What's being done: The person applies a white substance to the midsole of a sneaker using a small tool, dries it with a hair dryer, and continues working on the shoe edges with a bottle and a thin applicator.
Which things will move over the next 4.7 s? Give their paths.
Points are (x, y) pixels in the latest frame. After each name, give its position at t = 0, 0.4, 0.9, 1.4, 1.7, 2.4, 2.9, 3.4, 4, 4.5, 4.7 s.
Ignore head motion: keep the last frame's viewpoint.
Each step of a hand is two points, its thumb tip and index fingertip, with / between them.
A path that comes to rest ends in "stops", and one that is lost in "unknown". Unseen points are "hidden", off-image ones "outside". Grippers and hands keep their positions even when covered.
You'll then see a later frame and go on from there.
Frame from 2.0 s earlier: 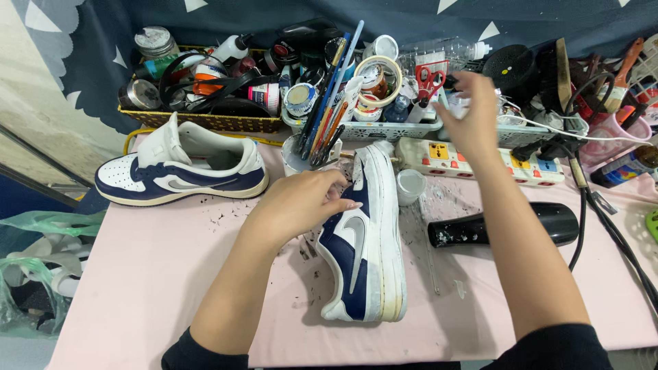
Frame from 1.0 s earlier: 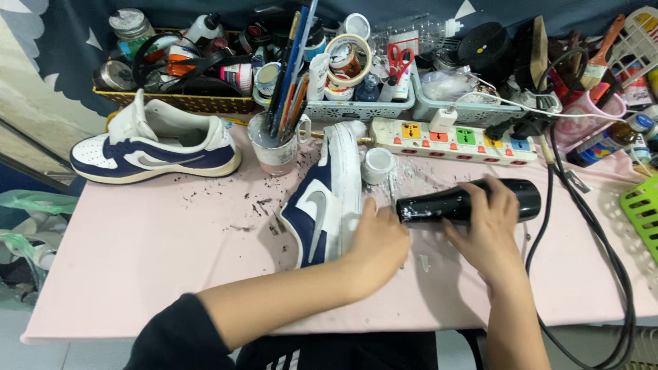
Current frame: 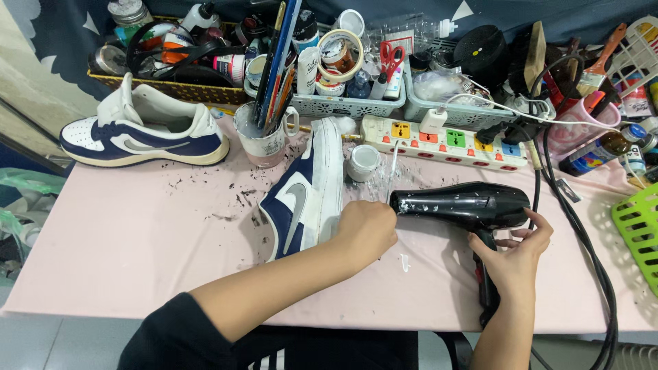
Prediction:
thin clear-handled paintbrush: (392, 180) (389, 191) (407, 208) (430, 202) (433, 172) (384, 164) (442, 190) (372, 244) (374, 249) (371, 253) (400, 268)
left hand: (387, 233)/(379, 232) (385, 252)/(373, 246) (374, 247)/(348, 238) (274, 191)/(260, 207) (280, 199)/(270, 241) (291, 210)/(298, 222) (294, 214)/(302, 211) (294, 214)/(301, 210) (294, 215)/(301, 210) (292, 210)/(302, 206) (285, 204)/(304, 207)
right hand: (471, 237)/(533, 212) (403, 235)/(404, 216) (407, 212)/(417, 215) (443, 203)/(441, 210) (409, 166)/(415, 165) (365, 163)/(373, 158) (422, 182)/(429, 185) (363, 235)/(367, 230) (364, 244)/(365, 244) (367, 245)/(374, 244) (384, 253)/(396, 256)

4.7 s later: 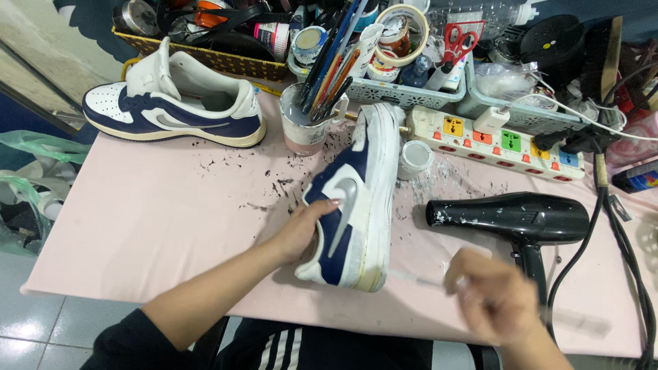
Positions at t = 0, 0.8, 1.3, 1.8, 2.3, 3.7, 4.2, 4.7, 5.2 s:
navy and white sneaker with white-painted midsole: (357, 200) (350, 181) (349, 182) (349, 187) (352, 189) (363, 181) stops
thin clear-handled paintbrush: (483, 297) (453, 154) (448, 154) (525, 144) (487, 191) (436, 256) (453, 239) (454, 238) (457, 231)
left hand: (334, 201)/(349, 204) (328, 189)/(335, 182) (330, 192)/(335, 181) (331, 196)/(335, 182) (337, 213)/(337, 180) (348, 197)/(347, 164) (344, 205)/(347, 168) (344, 205)/(346, 172) (344, 206)/(346, 174)
right hand: (460, 275)/(477, 282) (434, 151)/(448, 150) (437, 151)/(452, 155) (510, 128)/(517, 146) (508, 174)/(512, 181) (433, 240)/(431, 250) (452, 226)/(465, 221) (446, 221)/(438, 240) (454, 220)/(458, 222)

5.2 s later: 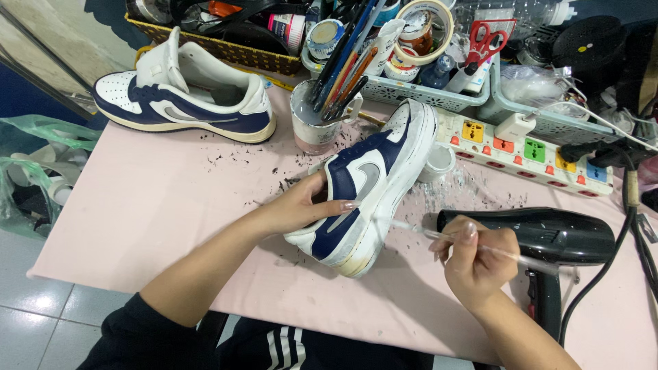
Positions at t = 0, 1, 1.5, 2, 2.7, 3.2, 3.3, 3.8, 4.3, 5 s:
thin clear-handled paintbrush: (468, 245) (442, 276) (460, 282) (489, 230) (467, 252) (468, 238) (447, 267) (563, 205) (476, 168) (569, 160)
left hand: (349, 209)/(354, 175) (349, 208)/(354, 173) (348, 207)/(352, 170) (349, 207)/(339, 147) (365, 204)/(340, 141) (369, 208)/(353, 145) (369, 208)/(351, 144) (372, 205)/(353, 141) (373, 207)/(353, 140) (368, 205)/(344, 141)
right hand: (465, 233)/(470, 235) (441, 263)/(445, 271) (448, 259)/(460, 252) (480, 213)/(485, 218) (452, 231)/(460, 242) (456, 221)/(470, 226) (441, 241)/(454, 248) (564, 188)/(566, 197) (451, 163)/(468, 163) (583, 136)/(581, 158)

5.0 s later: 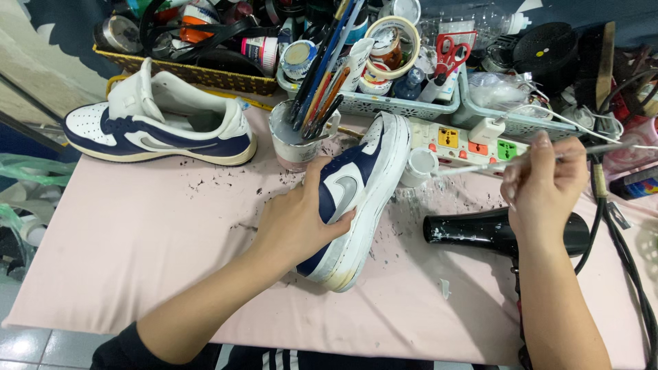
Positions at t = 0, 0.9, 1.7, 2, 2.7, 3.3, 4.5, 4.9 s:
thin clear-handled paintbrush: (535, 158) (434, 275) (440, 222) (432, 271) (454, 242) (464, 236) (442, 276) (439, 255)
right hand: (544, 136)/(545, 156) (426, 252)/(436, 255) (442, 203)/(451, 214) (423, 247)/(429, 254) (448, 234)/(457, 237) (447, 217)/(453, 225) (436, 257)/(445, 257) (419, 234)/(426, 248)

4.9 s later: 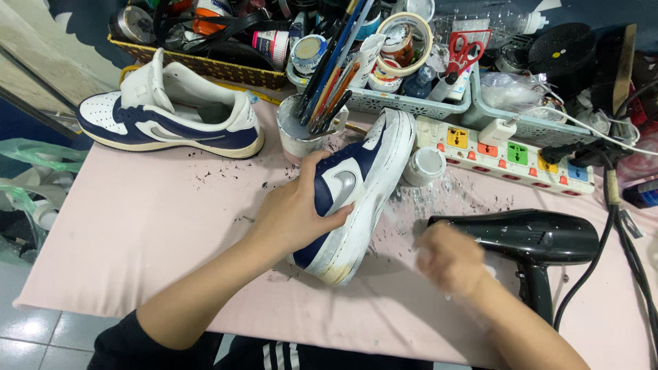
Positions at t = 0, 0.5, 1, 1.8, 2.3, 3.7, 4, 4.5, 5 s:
thin clear-handled paintbrush: (442, 257) (466, 247) (447, 257) (481, 297) (440, 234) (382, 237) stops
black hair dryer: (526, 235) (526, 235) (526, 235) (526, 235) (526, 235) (571, 227) (546, 224) (525, 232) (555, 226)
left hand: (349, 211)/(324, 150) (350, 212)/(324, 151) (350, 212)/(324, 151) (349, 211)/(322, 150) (339, 206)/(310, 152) (334, 212)/(315, 159) (336, 216)/(317, 160) (336, 216)/(318, 163) (327, 205)/(317, 164)
right hand: (423, 235)/(429, 249) (449, 222)/(446, 229) (432, 233)/(431, 246) (458, 274)/(469, 278) (431, 224)/(427, 203) (536, 288)/(556, 275) (530, 285)/(554, 265) (513, 285)/(532, 269) (537, 270)/(552, 261)

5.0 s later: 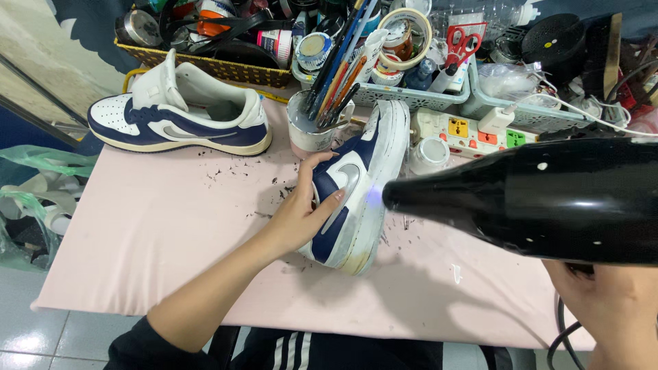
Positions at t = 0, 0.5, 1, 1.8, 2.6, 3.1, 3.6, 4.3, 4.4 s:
black hair dryer: (555, 202) (551, 204) (553, 199) (548, 207) (537, 222) (557, 218) (556, 208) (552, 193) (555, 191)
left hand: (340, 193)/(328, 155) (337, 189)/(325, 153) (336, 189)/(324, 155) (326, 180)/(322, 153) stops
right hand: (541, 245)/(554, 235) (538, 251)/(556, 243) (537, 231)/(554, 223) (531, 241)/(549, 229) (530, 252)/(547, 232) (543, 242)/(560, 235) (535, 251)/(552, 239) (535, 234)/(553, 228) (533, 241)/(549, 235)

